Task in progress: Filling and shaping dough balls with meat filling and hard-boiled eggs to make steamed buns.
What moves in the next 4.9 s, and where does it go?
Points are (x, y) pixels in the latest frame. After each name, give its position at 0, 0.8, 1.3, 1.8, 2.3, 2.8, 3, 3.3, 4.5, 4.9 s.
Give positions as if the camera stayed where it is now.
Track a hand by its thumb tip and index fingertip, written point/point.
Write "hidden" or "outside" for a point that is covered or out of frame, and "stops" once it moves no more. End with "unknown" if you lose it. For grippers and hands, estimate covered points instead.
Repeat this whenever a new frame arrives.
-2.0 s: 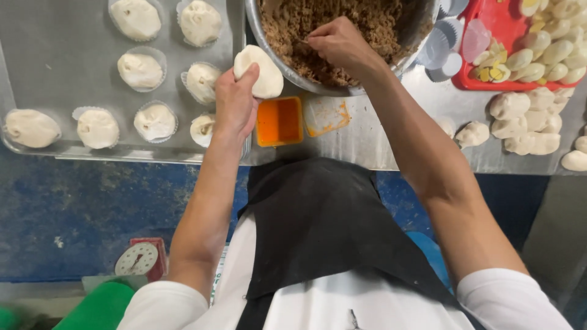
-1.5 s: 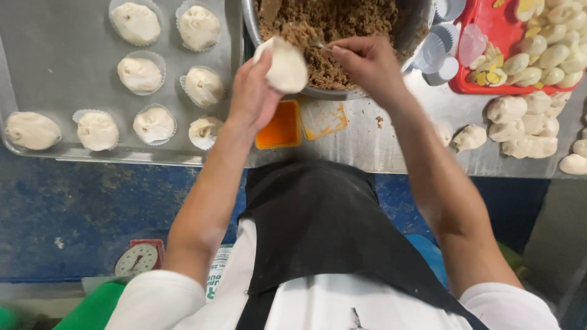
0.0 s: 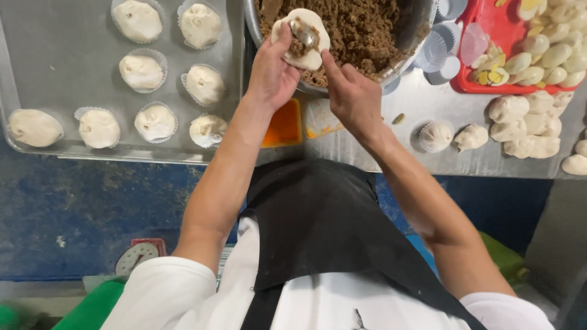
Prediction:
white dough bun: (301, 39) (265, 77) (307, 49) (307, 61) (304, 72) (300, 80) (309, 89) (315, 89) (347, 114) (350, 124)
metal spoon: (314, 46) (319, 58) (324, 55) (339, 72) (349, 75) (351, 69) stops
hard-boiled egg wedge: hidden hidden hidden hidden hidden hidden hidden hidden (428, 114) (364, 117)
left hand: (283, 29)/(302, 23) (267, 69)/(265, 58) (295, 39)/(308, 34) (312, 56)/(307, 40) (297, 60)/(301, 50) (296, 73)/(303, 59) (306, 87)/(311, 71) (314, 86)/(319, 70) (346, 107)/(353, 97) (343, 108)/(359, 102)
right hand: (331, 75)/(321, 56) (333, 60)/(326, 59) (337, 86)/(332, 68) (355, 95)/(352, 77) (360, 101)/(357, 84) (418, 95)/(418, 81) (419, 121)/(417, 118) (455, 102)/(450, 101) (426, 118)/(433, 104) (360, 120)/(377, 111)

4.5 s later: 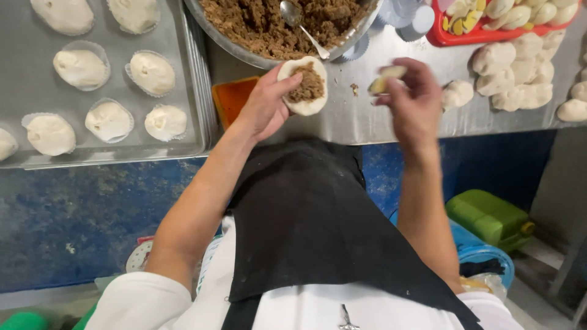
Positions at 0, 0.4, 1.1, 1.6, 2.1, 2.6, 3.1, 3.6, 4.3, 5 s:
white dough bun: (304, 85) (304, 95) (295, 98) (280, 66) (295, 77) (287, 67) (291, 76) (303, 93) (304, 113) (295, 89)
hard-boiled egg wedge: (393, 72) (312, 85) (297, 97) (283, 67) (299, 85) (286, 72) (291, 83) (291, 94) (298, 112) hidden
left hand: (300, 77)/(308, 65) (291, 78)/(311, 69) (299, 101)/(302, 69) (284, 72)/(272, 42) (304, 89)/(292, 55) (287, 78)/(279, 44) (291, 87)/(281, 49) (307, 101)/(305, 68) (305, 119)/(320, 93) (287, 89)/(294, 64)
right hand: (390, 78)/(396, 61) (309, 88)/(324, 76) (316, 90)/(316, 79) (306, 92)/(313, 76) (325, 89)/(333, 83) (358, 55)/(357, 47) (319, 86)/(328, 71) (321, 100)/(331, 78) (316, 120)/(322, 99) (301, 106)/(309, 86)

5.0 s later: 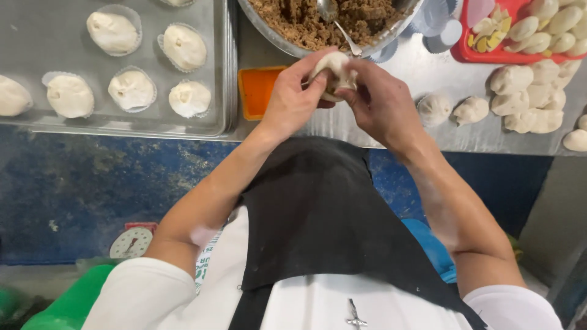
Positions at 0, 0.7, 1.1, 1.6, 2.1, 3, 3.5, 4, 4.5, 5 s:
white dough bun: (333, 75) (334, 73) (335, 68) (331, 84) (321, 82) (321, 81) (320, 94) (331, 108) (408, 128) (465, 149)
left hand: (325, 75)/(335, 52) (306, 71)/(322, 45) (304, 67)/(328, 38) (316, 64)/(343, 71) (302, 46)/(339, 69) (293, 55)/(332, 60) (306, 52)/(336, 73) (330, 56)/(351, 100) (389, 91)/(390, 92) (441, 91)/(432, 87)
right hand: (338, 93)/(349, 74) (346, 80)/(352, 69) (351, 82)/(363, 67) (343, 98)/(354, 74) (336, 90)/(345, 73) (334, 89)/(341, 74) (336, 105)/(339, 91) (334, 125)/(343, 88) (400, 134)/(417, 116) (476, 148)/(481, 139)

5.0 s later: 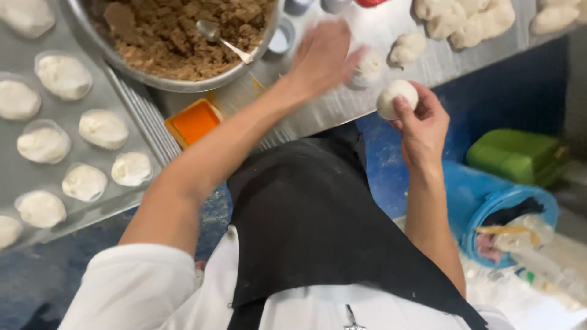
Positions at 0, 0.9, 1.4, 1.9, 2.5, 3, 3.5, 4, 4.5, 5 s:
white dough bun: (397, 99) (337, 107) (383, 84) (432, 58) stops
white dough bun: (408, 49) (408, 49) (408, 49) (423, 24) (228, 120) (197, 137) (199, 114) (183, 119) (167, 105) (160, 104)
metal spoon: (226, 42) (226, 42) (226, 42) (226, 42) (226, 42) (226, 42) (226, 42) (217, 37) (191, 40) (180, 30)
white paper bun liner: hidden (337, 112) (382, 88) (431, 62) stops
left hand: (349, 52)/(342, 51) (323, 86)/(349, 95) (341, 73)/(365, 83) (299, 44)/(340, 43) (156, 86)/(205, 34) (102, 88)/(157, 39) (171, 106)/(196, 101) (145, 106)/(176, 106) (158, 106)/(157, 93) (148, 103)/(151, 89)
right hand: (398, 97)/(406, 83) (339, 123)/(351, 97) (426, 51)/(462, 30) (417, 30)/(418, 15) (189, 84)/(184, 26) (185, 134)/(171, 100) (183, 102)/(167, 66) (220, 43)/(234, 40) (192, 37)/(192, 39) (182, 26)/(185, 30)

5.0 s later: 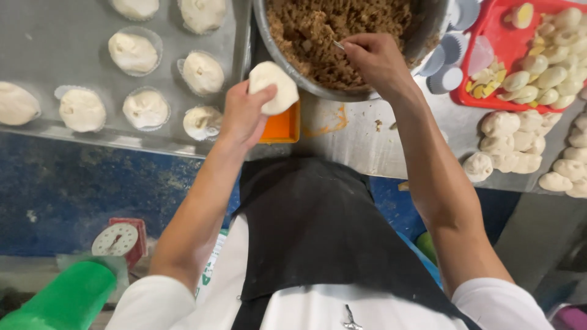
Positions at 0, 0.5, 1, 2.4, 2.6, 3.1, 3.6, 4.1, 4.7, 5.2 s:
white dough bun: (273, 88) (327, 29) (280, 63) (321, 82) (324, 84) (325, 87) (330, 93) (329, 95) (363, 125) (384, 164)
metal spoon: (336, 44) (342, 39) (325, 47) (362, 72) (347, 90) (345, 96) (344, 72) stops
hard-boiled egg wedge: hidden hidden hidden hidden hidden hidden hidden hidden (503, 92) (385, 147)
left hand: (275, 86)/(279, 74) (304, 13)/(324, 6) (267, 51)/(279, 40) (327, 74)/(324, 60) (328, 78)/(326, 62) (330, 84)/(328, 65) (317, 71)/(328, 68) (320, 77)/(329, 70) (358, 108)/(364, 102) (373, 149)/(382, 141)
right hand: (346, 46)/(340, 46) (351, 73)/(355, 47) (338, 51)/(332, 50) (375, 110)/(374, 92) (367, 124)/(367, 107) (365, 127)/(365, 109) (418, 121)/(420, 111) (505, 93)/(501, 88) (490, 99)/(506, 89) (393, 150)/(397, 142)

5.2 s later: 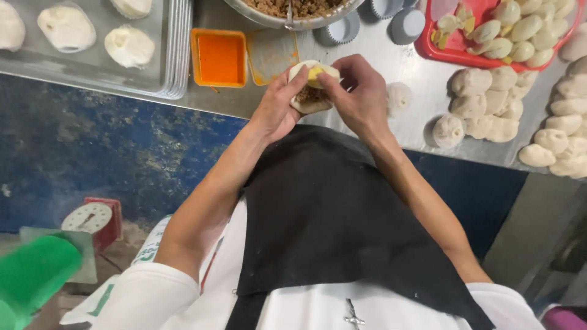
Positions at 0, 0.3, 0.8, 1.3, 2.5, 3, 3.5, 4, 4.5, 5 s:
white dough bun: (313, 87) (303, 90) (296, 92) (275, 53) (318, 67) (325, 78) (328, 57) (339, 60) (333, 65) (312, 43)
hard-boiled egg wedge: (319, 73) (308, 80) (300, 87) (279, 50) (321, 65) (325, 64) (329, 63) (337, 62) hidden hidden
left hand: (302, 71)/(316, 67) (305, 82)/(310, 70) (301, 88)/(305, 70) (275, 47)/(284, 31) (322, 65)/(336, 42) (320, 81)/(350, 54) (324, 52)/(340, 28) (324, 41)/(341, 34) (319, 31)/(335, 22) (281, 35)/(314, 19)
right hand: (326, 75)/(333, 69) (320, 95)/(323, 75) (319, 102)/(317, 86) (338, 85)/(342, 75) (335, 77)/(343, 60) (333, 85)/(340, 62) (340, 70)/(358, 50) (345, 73)/(361, 58) (336, 76)/(346, 57) (324, 66)/(328, 45)

